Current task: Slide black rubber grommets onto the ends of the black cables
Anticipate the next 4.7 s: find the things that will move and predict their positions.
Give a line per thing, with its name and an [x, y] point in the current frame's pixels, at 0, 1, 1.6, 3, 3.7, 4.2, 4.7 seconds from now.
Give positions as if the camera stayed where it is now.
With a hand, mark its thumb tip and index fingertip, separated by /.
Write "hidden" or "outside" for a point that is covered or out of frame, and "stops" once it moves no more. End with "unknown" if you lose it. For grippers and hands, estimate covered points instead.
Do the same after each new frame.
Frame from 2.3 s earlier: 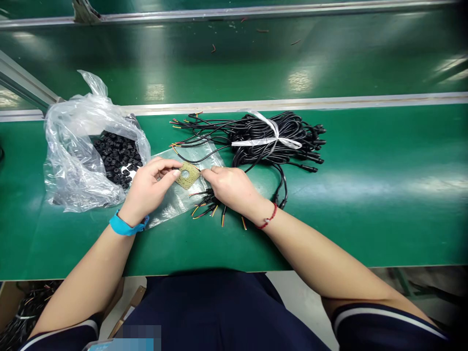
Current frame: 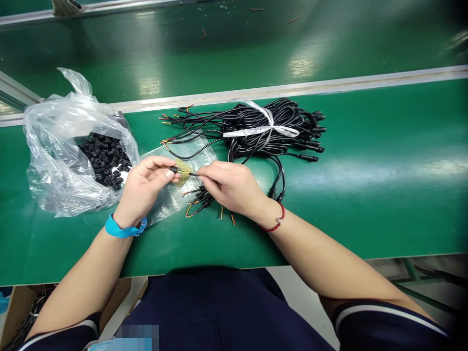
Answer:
black cable with coloured wire ends: [196, 175] [195, 174] [202, 181] [207, 183] [211, 185] [203, 180] [193, 179]
black rubber grommet: [174, 170] [174, 170] [177, 176] [182, 180] [185, 182] [179, 174] [182, 179]
left hand: [176, 172]/[174, 164] [177, 174]/[174, 165] [180, 179]/[176, 170] [183, 184]/[183, 178] [186, 185]/[184, 183] [180, 180]/[179, 170] [182, 179]/[183, 173]
right hand: [204, 175]/[197, 179] [200, 179]/[187, 170] [187, 178]/[185, 183] [195, 182]/[191, 187] [194, 181]/[195, 186] [202, 184]/[193, 170] [202, 177]/[199, 184]

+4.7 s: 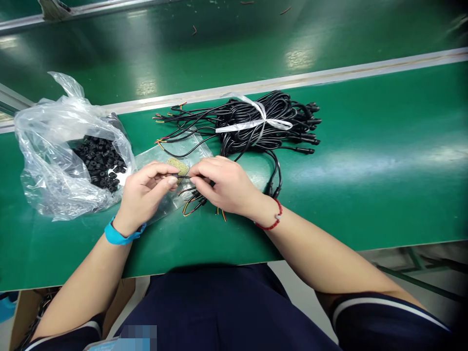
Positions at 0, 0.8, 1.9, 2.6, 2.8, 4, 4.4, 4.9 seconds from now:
black cable with coloured wire ends: [187, 177] [189, 176] [194, 182] [191, 173] [192, 171] [192, 172] [196, 178] [197, 177]
black rubber grommet: [175, 177] [180, 177] [189, 182] [186, 174] [182, 173] [185, 174] [192, 178] [190, 177]
left hand: [176, 178]/[177, 171] [185, 181]/[178, 176] [189, 189]/[188, 182] [189, 180]/[187, 172] [186, 178]/[180, 169] [188, 179]/[184, 173] [195, 183]/[192, 178] [185, 182]/[184, 180]

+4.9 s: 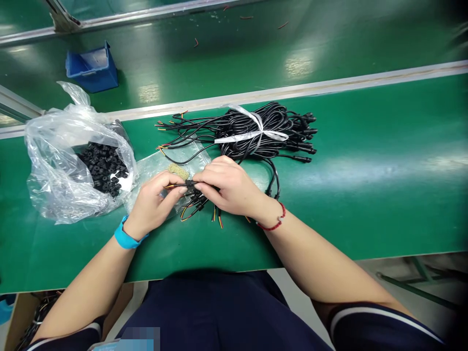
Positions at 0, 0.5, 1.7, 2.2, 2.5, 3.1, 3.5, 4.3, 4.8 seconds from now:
black cable with coloured wire ends: [196, 183] [204, 194] hidden hidden hidden hidden hidden hidden hidden
black rubber grommet: [189, 183] [198, 195] hidden hidden hidden hidden hidden hidden hidden
black cable with coloured wire ends: hidden [181, 164] [187, 174] [190, 174] [188, 175] [187, 178] [188, 176] stops
black rubber grommet: hidden hidden [165, 176] [162, 170] [164, 172] [170, 178] [178, 177] [187, 182] [182, 180]
left hand: [184, 188]/[184, 187] [200, 210]/[200, 206] [168, 180]/[165, 173] [164, 173]/[162, 165] [167, 176]/[165, 167] [173, 182]/[174, 174] [179, 177]/[176, 177] [190, 188]/[186, 181] [185, 185]/[180, 178]
right hand: [197, 184]/[194, 187] [189, 163]/[188, 165] [197, 176]/[193, 179] [194, 175]/[189, 175] [194, 176]/[189, 178] [194, 178]/[189, 181] [194, 177]/[189, 180] [193, 180]/[192, 187] [195, 178]/[193, 184]

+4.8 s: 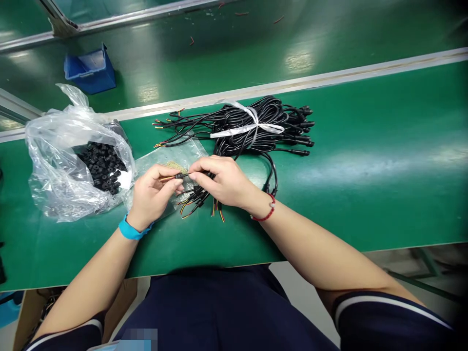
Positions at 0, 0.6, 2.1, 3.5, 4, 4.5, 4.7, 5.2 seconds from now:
black cable with coloured wire ends: [188, 174] [191, 172] [195, 189] hidden hidden hidden hidden hidden
black rubber grommet: [179, 175] [181, 174] [190, 192] hidden hidden hidden hidden hidden
black cable with coloured wire ends: hidden hidden [183, 136] [184, 171] [186, 166] [188, 169] [188, 171] [189, 173]
left hand: [182, 181]/[177, 174] [185, 181]/[179, 174] [187, 196]/[188, 196] [166, 174]/[165, 170] [168, 172]/[164, 165] [170, 173]/[166, 166] [172, 174]/[169, 166] [174, 175]/[173, 168]
right hand: [192, 174]/[190, 179] [193, 174]/[188, 177] [184, 128]/[184, 135] [188, 168]/[190, 171] [190, 164]/[188, 167] [191, 167]/[190, 171] [191, 169]/[191, 172] [195, 170]/[193, 174]

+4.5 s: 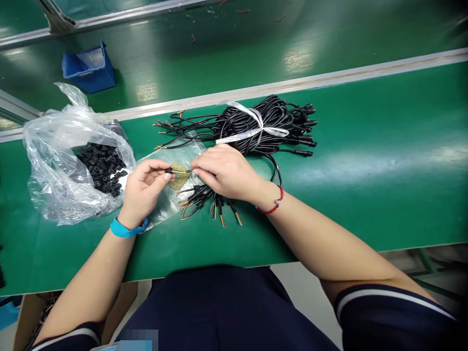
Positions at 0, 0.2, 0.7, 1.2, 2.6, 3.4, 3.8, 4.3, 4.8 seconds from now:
black cable with coloured wire ends: [191, 171] [191, 172] [193, 175] [191, 172] [197, 165] [198, 162] [203, 168] stops
black rubber grommet: [169, 170] [172, 171] [175, 172] [182, 176] [189, 165] [191, 164] [200, 169] stops
left hand: [173, 175]/[168, 167] [174, 175]/[171, 168] [176, 176]/[175, 169] [184, 179]/[182, 173] [191, 171]/[187, 166] [193, 170]/[189, 164] [199, 174]/[199, 170] stops
right hand: [194, 168]/[193, 173] [195, 171]/[194, 174] [198, 172]/[196, 176] [195, 170]/[193, 172] [201, 164]/[198, 169] [205, 161]/[199, 165] [206, 166]/[207, 178] stops

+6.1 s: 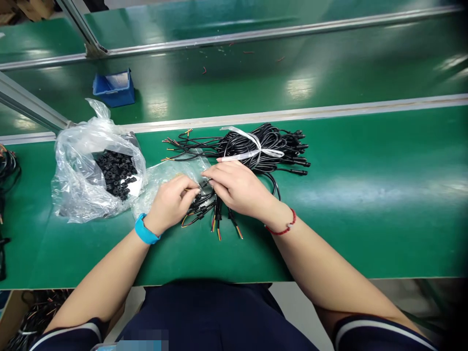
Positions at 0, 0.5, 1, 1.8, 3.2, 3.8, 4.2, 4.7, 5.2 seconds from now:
black cable with coloured wire ends: hidden [198, 154] [186, 179] [189, 182] [197, 178] [198, 175] [197, 175] [198, 181] [200, 184]
black rubber grommet: hidden hidden hidden [148, 163] [172, 172] [174, 173] [174, 174] [188, 182] [190, 184]
left hand: [198, 190]/[198, 194] [185, 191]/[187, 192] [122, 174]/[115, 175] [150, 167]/[150, 163] [173, 173]/[176, 168] [176, 175]/[176, 169] [178, 178]/[175, 170] [189, 182]/[189, 183] [193, 189]/[191, 181]
right hand: [210, 180]/[201, 178] [202, 153]/[202, 158] [191, 180]/[185, 179] [196, 182]/[196, 185] [204, 178]/[198, 182] [206, 175]/[201, 180] [206, 176]/[201, 181] [204, 182]/[199, 186] [207, 184]/[206, 191]

